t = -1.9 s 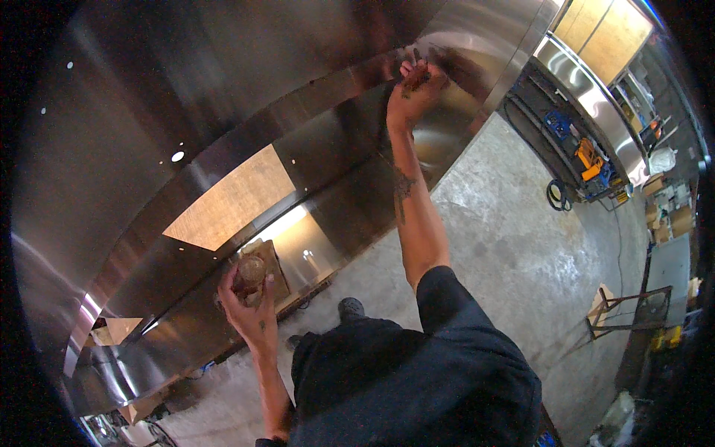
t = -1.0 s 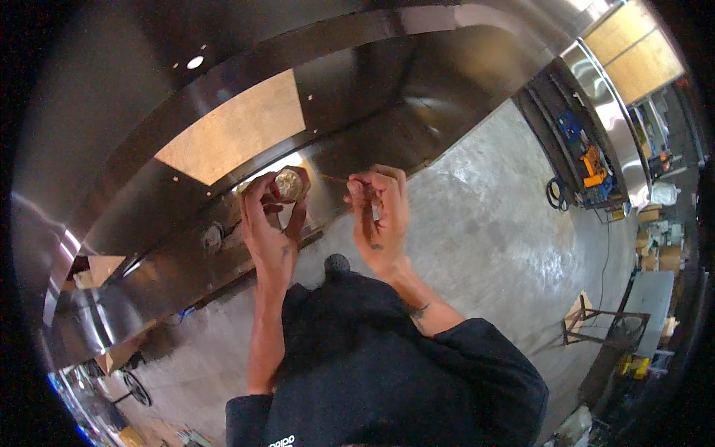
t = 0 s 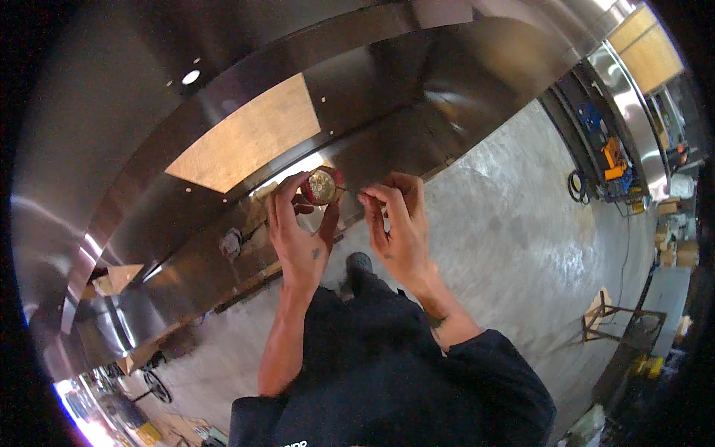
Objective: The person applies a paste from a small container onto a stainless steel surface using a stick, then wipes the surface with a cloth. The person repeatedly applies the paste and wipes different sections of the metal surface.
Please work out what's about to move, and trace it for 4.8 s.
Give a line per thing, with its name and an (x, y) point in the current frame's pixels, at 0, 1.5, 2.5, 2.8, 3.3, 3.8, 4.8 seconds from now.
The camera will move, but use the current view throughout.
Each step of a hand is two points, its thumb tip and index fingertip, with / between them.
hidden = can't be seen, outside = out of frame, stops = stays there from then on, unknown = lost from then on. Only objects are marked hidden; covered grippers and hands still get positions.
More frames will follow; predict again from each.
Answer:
small red can of paste: (322, 187) (364, 170) (365, 173) (370, 177) (392, 217) (351, 290) (325, 226)
thin applicator stick: (349, 191) (475, 29) (477, 27) (457, 92) (406, 225) (363, 295) hidden
left hand: (330, 202)/(305, 174) (373, 185)/(351, 157) (373, 189)/(352, 161) (377, 193)/(358, 164) (389, 237)/(387, 202) (348, 306)/(347, 277) (331, 229)/(320, 223)
right hand: (365, 202)/(367, 190) (469, 37)/(480, 35) (469, 36)/(479, 35) (454, 77)/(462, 74) (416, 238)/(417, 226) (393, 319)/(401, 307) (362, 365)/(372, 361)

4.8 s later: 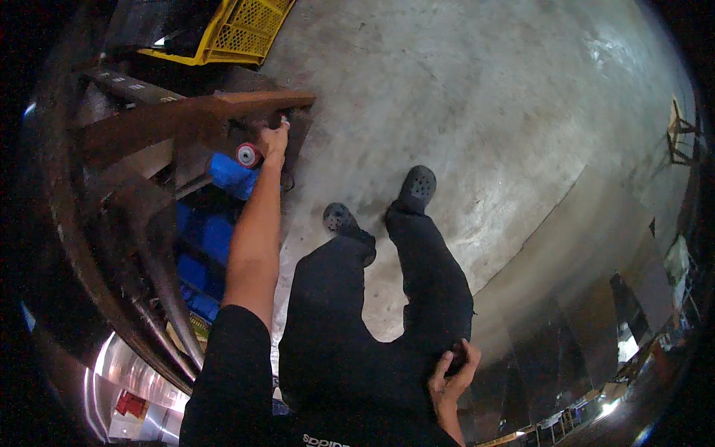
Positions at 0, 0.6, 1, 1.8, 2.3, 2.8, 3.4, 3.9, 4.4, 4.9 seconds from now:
small red can of paste: (277, 121) (299, 115) hidden hidden hidden hidden hidden hidden hidden hidden
gray wiping cloth: (99, 366) (99, 366) (99, 366) outside outside outside outside outside outside outside
left hand: (286, 120)/(268, 122) (305, 125)/(279, 123) (303, 314)/(299, 292) (95, 313)/(90, 303) outside outside outside outside outside outside
right hand: (449, 353)/(464, 341) (450, 340)/(466, 328) (452, 313)/(461, 297) (355, 342)/(348, 330) outside outside outside outside outside outside

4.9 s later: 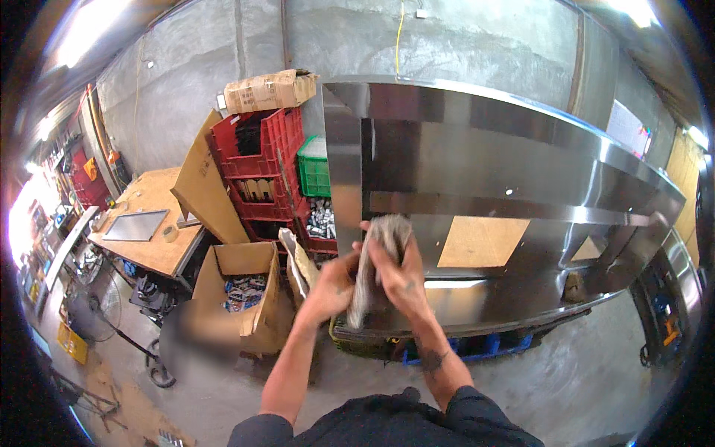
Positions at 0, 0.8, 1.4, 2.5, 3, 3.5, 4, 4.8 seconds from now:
gray wiping cloth: (378, 255) (370, 125) (370, 132) (387, 133) (394, 124) (369, 109) (363, 95) (385, 104)
left hand: (368, 278)/(371, 255) (365, 214)/(335, 168) (360, 210)/(332, 174) (371, 204)/(330, 164) (374, 207)/(338, 164) stops
right hand: (373, 242)/(377, 223) (355, 139)/(358, 134) (372, 143)/(362, 146) (372, 156)/(367, 140) (378, 141)/(373, 124) (366, 137)/(356, 120) (362, 125)/(349, 105) (373, 130)/(359, 109)

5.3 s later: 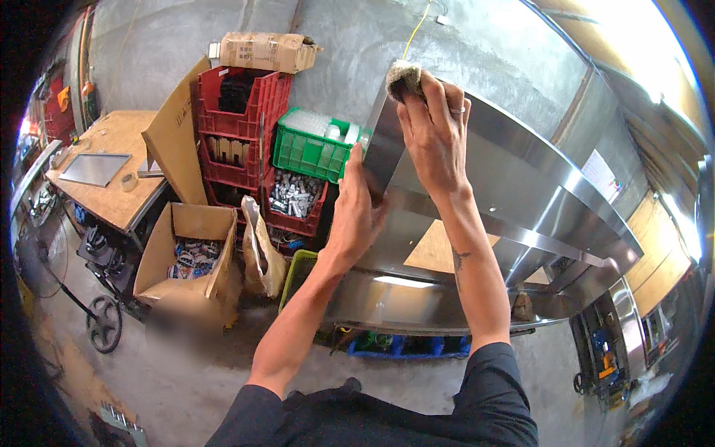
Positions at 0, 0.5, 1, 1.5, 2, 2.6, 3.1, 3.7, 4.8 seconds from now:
gray wiping cloth: (403, 80) (467, 120) (413, 73) (410, 75) (421, 98) (400, 64) (407, 72) (418, 103) (401, 122)
left hand: (379, 200)/(357, 146) (381, 200)/(355, 145) (381, 203)/(356, 144) (379, 203)/(354, 144) (379, 202)/(355, 143) (376, 204)/(353, 145) (378, 204)/(356, 144) (376, 201)/(353, 146) (367, 200)/(341, 143)
right hand: (403, 115)/(405, 97) (444, 132)/(458, 119) (407, 100)/(408, 72) (411, 103)/(408, 76) (419, 115)/(414, 90) (405, 98)/(400, 68) (410, 105)/(403, 75) (420, 120)/(413, 96) (389, 159)/(395, 135)

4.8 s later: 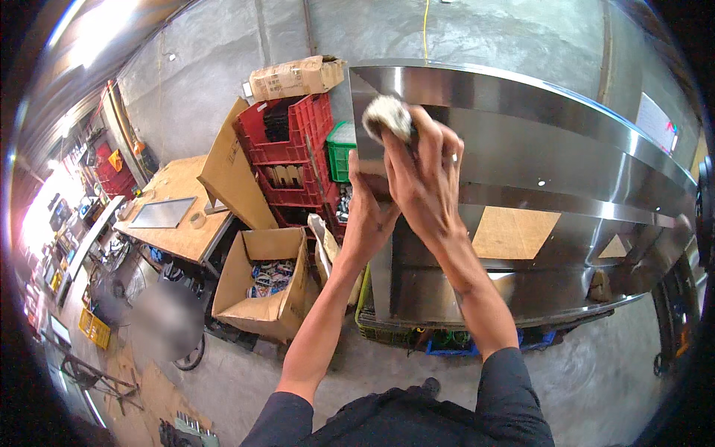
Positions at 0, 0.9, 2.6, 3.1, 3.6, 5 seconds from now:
gray wiping cloth: (388, 117) (366, 104) (385, 341) (383, 342) (369, 377) (407, 385)
right hand: (388, 157)/(383, 133) (397, 137)/(378, 113) (389, 334)/(391, 329) (385, 337)/(389, 331) (374, 365)/(375, 360) (407, 362)/(403, 364)

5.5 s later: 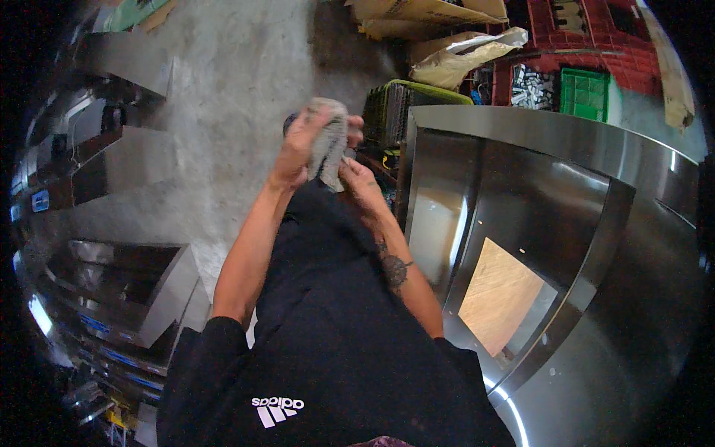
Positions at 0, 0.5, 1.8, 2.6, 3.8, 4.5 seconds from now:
gray wiping cloth: (328, 141) (404, 132) (404, 119) (406, 133) (389, 108) (406, 101)
left hand: (334, 120)/(343, 108) (410, 138)/(409, 136) (414, 133)/(411, 133) (417, 144)/(413, 145) (394, 120)/(384, 106) (410, 113)/(402, 104)
right hand: (341, 160)/(333, 162) (418, 170)/(428, 161) (407, 173)/(422, 164) (404, 173)/(420, 161) (421, 169)/(427, 163) (418, 170)/(423, 162)

